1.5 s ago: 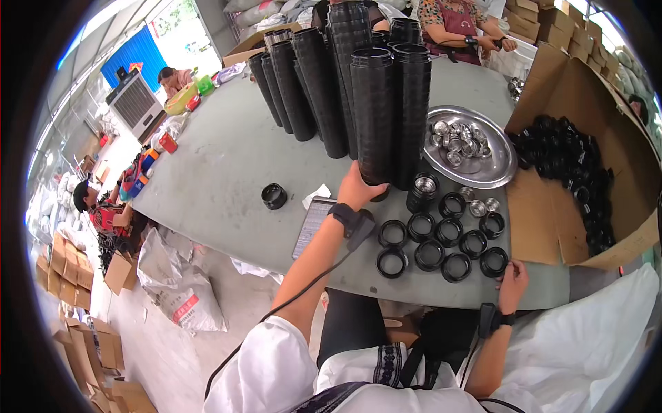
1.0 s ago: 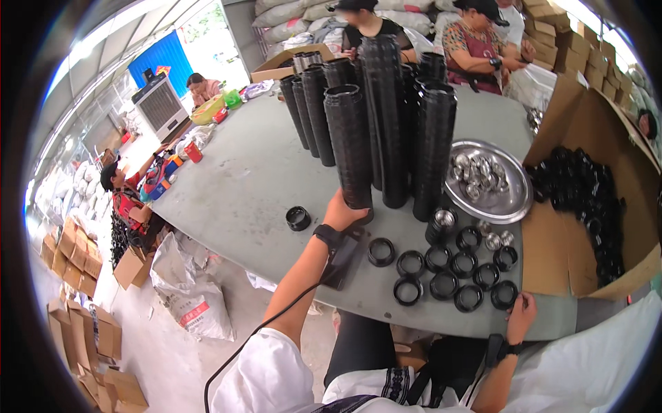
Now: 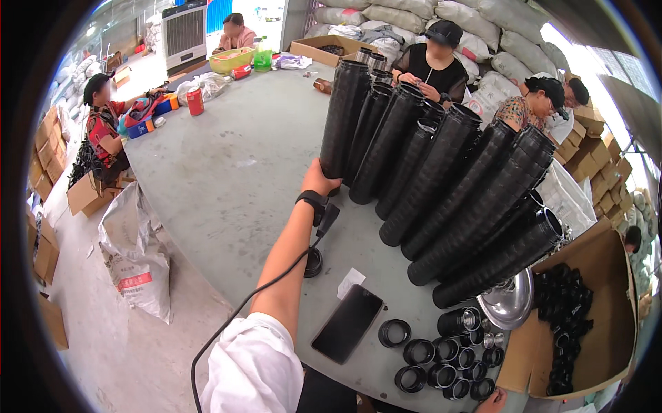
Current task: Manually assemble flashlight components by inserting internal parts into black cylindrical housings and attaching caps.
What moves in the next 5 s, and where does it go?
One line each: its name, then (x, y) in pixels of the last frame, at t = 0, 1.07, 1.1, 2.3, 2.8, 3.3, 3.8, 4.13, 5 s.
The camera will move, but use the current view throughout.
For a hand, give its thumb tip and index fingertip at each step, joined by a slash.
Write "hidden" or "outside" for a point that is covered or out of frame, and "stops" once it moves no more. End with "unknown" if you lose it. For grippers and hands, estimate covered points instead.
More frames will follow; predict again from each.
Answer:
tall stack of black caps: (342, 121) (339, 106) stops
tall stack of black caps: hidden hidden hidden hidden (512, 159) (512, 159) (512, 159) (512, 162) (481, 142)
left hand: (341, 181)/(326, 164) (326, 169)/(308, 143) (325, 172)/(308, 147) (328, 261)/(326, 252) (320, 270)/(321, 261) (313, 280)/(313, 261) unknown
right hand: (497, 391)/(500, 388) (500, 396)/(501, 393) (503, 395)/(503, 392) (501, 278)/(503, 263) (488, 248)/(490, 230) (465, 233)/(468, 221) (451, 225)/(448, 218) (449, 224)/(446, 217) (439, 198)/(438, 181)

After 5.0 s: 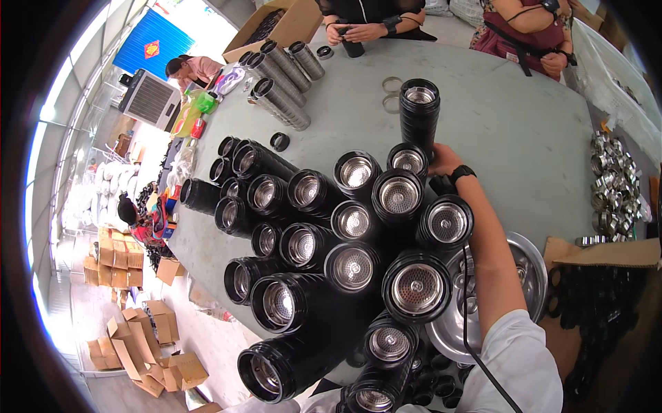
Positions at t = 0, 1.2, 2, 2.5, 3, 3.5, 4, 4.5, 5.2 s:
tall stack of black caps: (419, 116) (378, 95) stops
tall stack of black caps: (408, 160) (407, 160) (394, 135) (389, 129) stops
tall stack of black caps: (446, 222) (446, 222) (446, 222) (441, 223) (459, 210) (446, 148) (433, 131) (420, 137) (420, 137)
tall stack of black caps: (376, 390) (376, 390) (376, 390) (376, 390) (376, 390) (376, 390) (376, 390) (376, 390) (391, 372)
right hand: (424, 173)/(420, 146) (418, 198)/(406, 184) (409, 180)/(409, 155) (454, 233)/(442, 210) (444, 242)/(438, 219) (441, 203)/(435, 176) (430, 187)/(428, 166) (473, 215)/(474, 196) (415, 344)/(423, 327)

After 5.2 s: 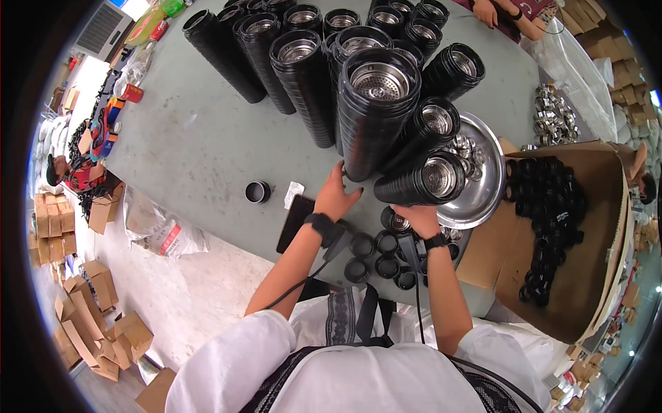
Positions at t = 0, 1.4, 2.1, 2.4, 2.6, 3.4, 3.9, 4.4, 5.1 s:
tall stack of black caps: (372, 119) (370, 123) (310, 112) (286, 108) (265, 110) (231, 61) (234, 58) (213, 80) (213, 80)
tall stack of black caps: (419, 181) (396, 177) (356, 157) (330, 148) (310, 143) (249, 86) (253, 78) (249, 87) (249, 87)
short stack of black caps: hidden hidden hidden hidden hidden (226, 19) (225, 15) (202, 25) (187, 30)
left hand: (359, 193)/(344, 165) (354, 188)/(339, 163) (328, 180)/(314, 157) (314, 176)/(299, 154) (301, 173)/(287, 153) (264, 130)/(248, 115) (264, 126)/(248, 113) (219, 124)/(199, 112) (194, 40)/(177, 33)
right hand: (394, 209)/(399, 192) (374, 202)/(380, 188) (348, 193)/(360, 174) (333, 187)/(346, 163) (320, 183)/(332, 155) (271, 137)/(283, 111) (270, 131)/(288, 110) (273, 154)/(286, 132) (292, 182)/(294, 167)

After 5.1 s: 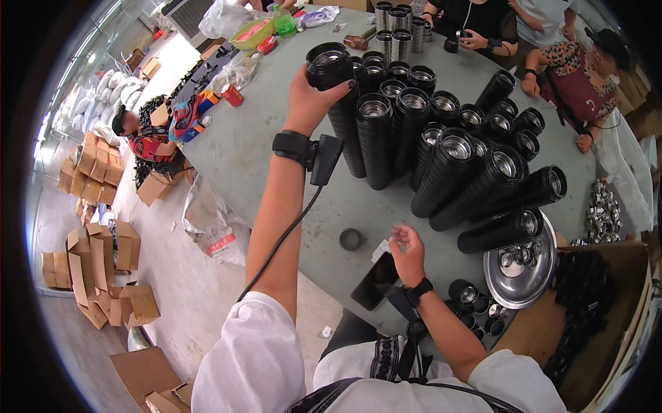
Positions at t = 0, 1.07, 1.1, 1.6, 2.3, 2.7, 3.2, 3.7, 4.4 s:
short stack of black caps: (329, 66) (368, 98) (370, 97) (370, 99) (370, 99) (370, 99) hidden hidden hidden
small steel strainer insert: (494, 311) (494, 311) (494, 311) (494, 311) (494, 311) (494, 311) (494, 311) (501, 312) (477, 331)
left hand: (349, 85)/(328, 68) (387, 119)/(344, 103) (386, 120)/(343, 104) (408, 264)/(405, 260) (425, 318)/(428, 316) (429, 319)/(434, 309) (421, 319)/(425, 306) stops
right hand: (390, 241)/(395, 228) (396, 257)/(398, 246) (397, 257)/(398, 246) (475, 276)/(479, 267) (501, 358)/(506, 355) (458, 350)/(474, 347) (485, 334)/(495, 328) (496, 317)/(499, 313) (477, 342)/(479, 331)

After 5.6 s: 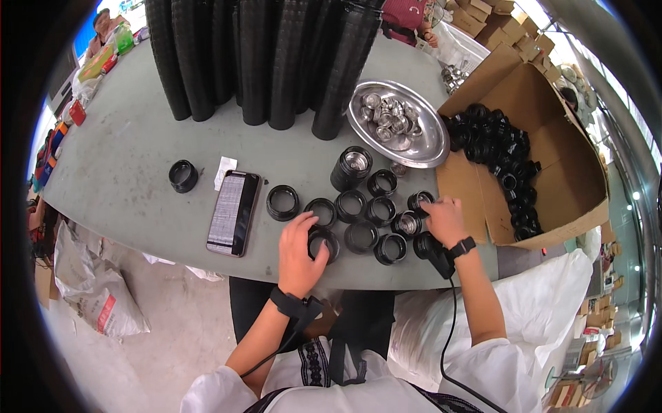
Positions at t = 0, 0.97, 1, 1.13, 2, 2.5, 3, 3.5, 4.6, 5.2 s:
small steel strainer insert: (399, 168) (399, 175) (400, 176) (400, 179) (380, 183) stops
right hand: (430, 218)/(422, 208) (404, 179)/(398, 167) (404, 181)/(398, 170) (405, 186)/(402, 180) (395, 193)/(386, 190) (412, 195)/(411, 179) (427, 244)/(432, 226) (389, 136)/(399, 110) (386, 129)/(390, 120) (392, 127)/(394, 125)

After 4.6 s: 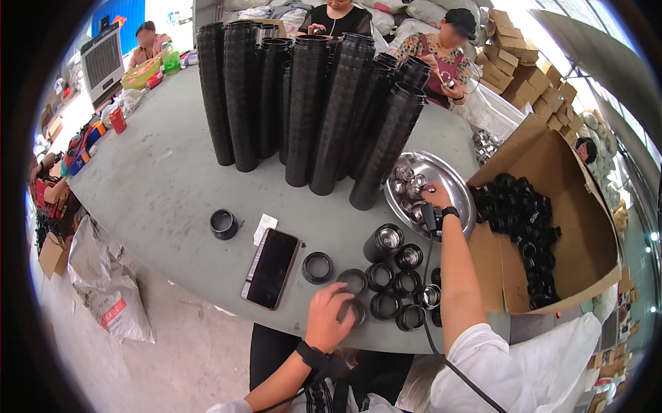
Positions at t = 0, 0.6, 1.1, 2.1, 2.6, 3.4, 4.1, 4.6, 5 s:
small steel strainer insert: hidden hidden (399, 138) (452, 178) (485, 207) (456, 329) (445, 326) (407, 314) (406, 313)
small steel strainer insert: hidden hidden hidden hidden (490, 198) (467, 326) (478, 317) (445, 310) (444, 309)
left hand: (350, 311)/(352, 298) (346, 310)/(349, 297) (351, 323)/(353, 302) (357, 323)/(357, 303) (352, 315)/(354, 298) (442, 351)/(455, 339) (440, 342)/(442, 338) (410, 333)/(407, 322) (405, 333)/(405, 319)
right hand: (420, 196)/(425, 187) (426, 196)/(428, 194) (405, 144)/(406, 137) (390, 133)/(390, 128) (489, 203)/(485, 189) (459, 330)/(467, 319) (471, 329)/(474, 324) (444, 327)/(443, 317) (441, 327)/(443, 318)

